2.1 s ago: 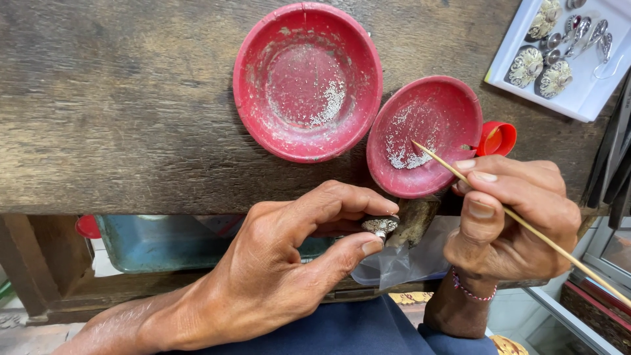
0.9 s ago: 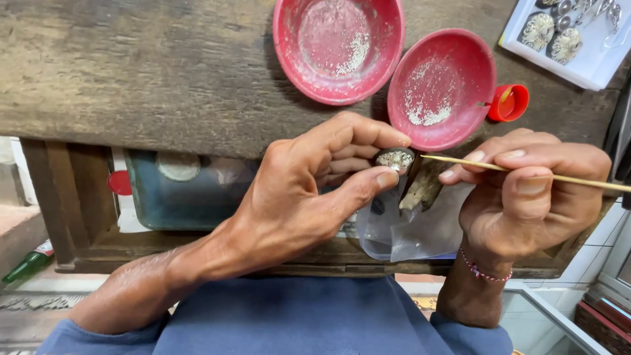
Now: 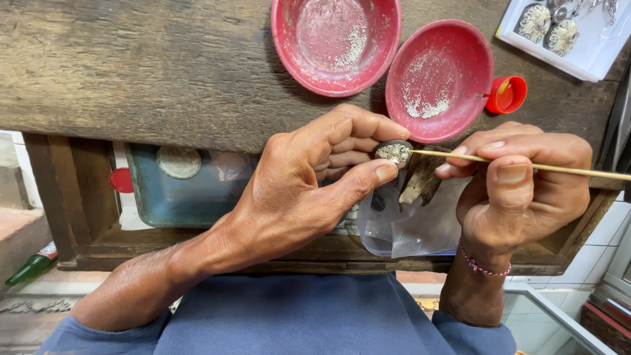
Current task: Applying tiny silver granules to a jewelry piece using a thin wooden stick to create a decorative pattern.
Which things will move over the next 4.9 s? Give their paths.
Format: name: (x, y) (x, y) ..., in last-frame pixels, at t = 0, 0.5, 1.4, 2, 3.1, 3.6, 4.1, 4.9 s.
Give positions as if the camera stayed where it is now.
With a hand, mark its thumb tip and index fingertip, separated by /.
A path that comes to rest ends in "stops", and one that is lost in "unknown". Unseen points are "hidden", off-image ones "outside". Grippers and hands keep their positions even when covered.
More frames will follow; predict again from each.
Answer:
thin wooden stick: (524, 165) (521, 162) (520, 162) (536, 165) (630, 149) (624, 146) (622, 146) (591, 158)
right hand: (513, 156)/(500, 147) (511, 155)/(499, 146) (509, 154)/(497, 148) (538, 157)/(521, 138) (603, 115)/(587, 115) (589, 111)/(575, 112) (592, 113)/(577, 114) (608, 145)/(582, 143)

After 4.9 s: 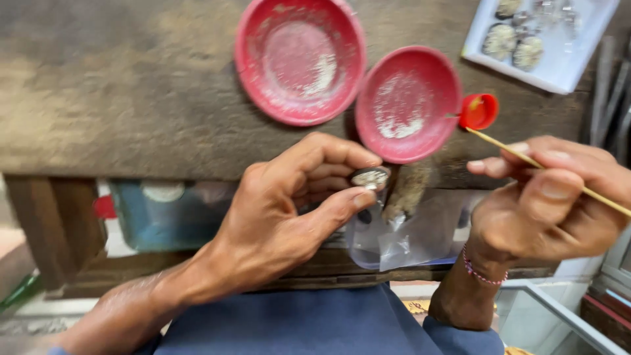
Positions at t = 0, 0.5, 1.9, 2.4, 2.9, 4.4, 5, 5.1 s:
thin wooden stick: (557, 177) (493, 234) (488, 248) (570, 182) (583, 160) (488, 201) stops
right hand: (570, 167)/(550, 159) (472, 221)/(466, 201) (445, 223)/(443, 205) (561, 162)/(553, 148) (559, 129)/(545, 127) (480, 194)/(471, 185) (473, 191)/(464, 182) (473, 191)/(464, 182)

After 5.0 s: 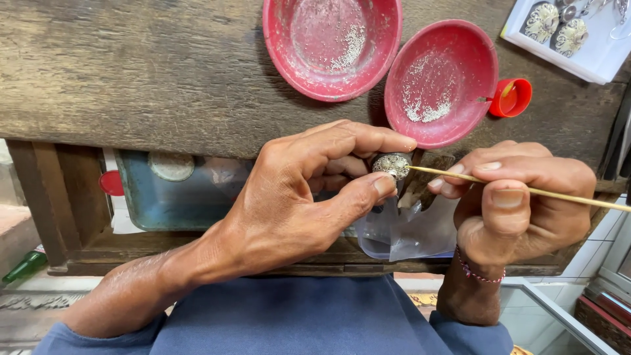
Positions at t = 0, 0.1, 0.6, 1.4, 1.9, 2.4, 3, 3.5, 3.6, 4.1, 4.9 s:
thin wooden stick: (523, 189) (522, 189) (524, 188) (540, 191) (537, 191) (536, 189) (528, 185) (527, 180) (526, 180) (563, 156) (535, 154)
ornate domed silver jewelry piece: (391, 166) (391, 166) (392, 168) (397, 173) (396, 174) (394, 168) (392, 165) (392, 164) (393, 164) (394, 157) (391, 150)
left hand: (389, 181)/(410, 146) (389, 181)/(410, 146) (392, 184)/(409, 151) (393, 186)/(416, 154) (391, 189)/(416, 155) (394, 184)/(412, 150) (394, 183)/(410, 149) (396, 183)/(409, 150) (395, 182)/(410, 150) (391, 173)/(407, 139) (388, 169)/(405, 129)
right hand: (509, 179)/(494, 170) (510, 178)/(495, 169) (509, 175)/(498, 167) (512, 178)/(499, 166) (509, 181)/(496, 165) (519, 182)/(504, 167) (518, 175)/(498, 167) (517, 173)/(498, 163) (515, 173)/(499, 160) (553, 141)/(538, 134) (513, 130)/(503, 137)

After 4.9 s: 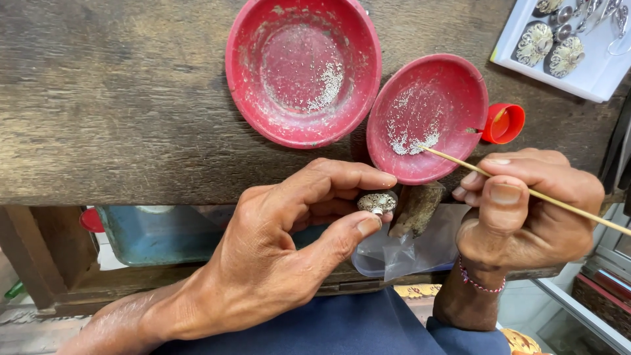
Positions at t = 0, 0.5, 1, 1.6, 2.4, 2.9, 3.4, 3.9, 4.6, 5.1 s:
thin wooden stick: (529, 191) (526, 191) (523, 190) (522, 218) (512, 215) (511, 216) (511, 216) (509, 217) (531, 224) (543, 218)
ornate domed silver jewelry piece: (377, 202) (377, 202) (378, 201) (376, 205) (377, 205) (378, 206) (378, 207) (377, 206) (376, 216) (376, 214)
left hand: (374, 223)/(390, 178) (374, 223)/(389, 177) (374, 220)/(390, 176) (375, 224)/(388, 185) (375, 225)/(391, 185) (376, 226)/(390, 184) (376, 226)/(390, 184) (374, 224)/(390, 184) (376, 232)/(376, 204) (377, 231)/(390, 189)
right hand: (505, 168)/(496, 168) (501, 171)/(495, 169) (501, 170)/(490, 168) (528, 211)/(504, 198) (499, 207)/(486, 195) (499, 207)/(490, 198) (499, 208)/(491, 195) (500, 210)/(483, 195) (534, 222)/(511, 201) (549, 212)/(525, 195)

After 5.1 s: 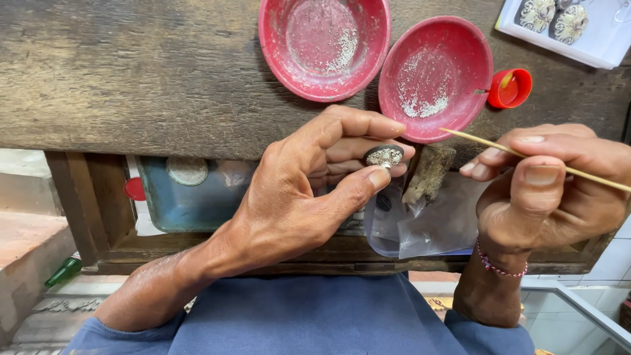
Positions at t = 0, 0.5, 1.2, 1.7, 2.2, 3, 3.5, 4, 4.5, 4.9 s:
thin wooden stick: (544, 163) outside outside (630, 132) (545, 186) (497, 211) (494, 208) (495, 214) (496, 218) (495, 224)
ornate domed silver jewelry piece: (384, 156) (385, 156) (383, 154) (381, 153) (374, 152) (368, 156) stops
left hand: (384, 172)/(396, 133) (387, 175)/(396, 142) (387, 177)/(392, 141) (383, 172)/(389, 138) (382, 164)/(385, 136) (383, 168)/(380, 139) stops
right hand: (547, 151)/(529, 147) (621, 115)/(610, 112) (588, 102)/(585, 104) (604, 104)/(596, 107) (536, 176)/(532, 171) (464, 192)/(459, 180) (458, 185)/(454, 177) (455, 185)/(449, 180) (454, 188)/(447, 181) (448, 194)/(440, 183)

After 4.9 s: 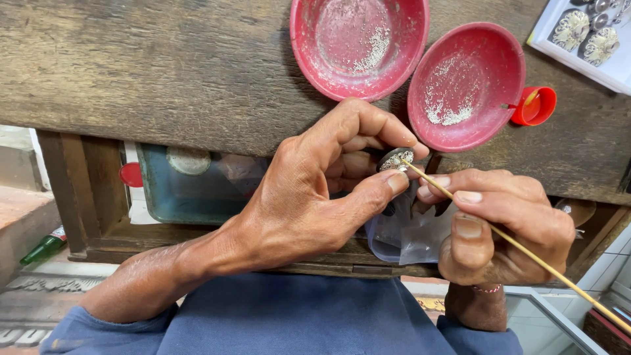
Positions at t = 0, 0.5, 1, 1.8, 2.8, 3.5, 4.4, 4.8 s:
thin wooden stick: (516, 244) (514, 247) (546, 227) (560, 173) (554, 174) (571, 171) (535, 198) (531, 196)
left hand: (407, 175)/(408, 146) (408, 173)/(412, 147) (407, 177)/(411, 147) (406, 168)/(417, 138) (406, 168)/(418, 139) (406, 176)/(418, 147) stops
right hand: (468, 209)/(460, 196) (466, 207)/(459, 200) (516, 200)/(500, 190) (531, 147)/(528, 147) (519, 146)/(510, 145) (558, 161)/(546, 150) (507, 183)/(497, 172) (505, 181)/(495, 174)

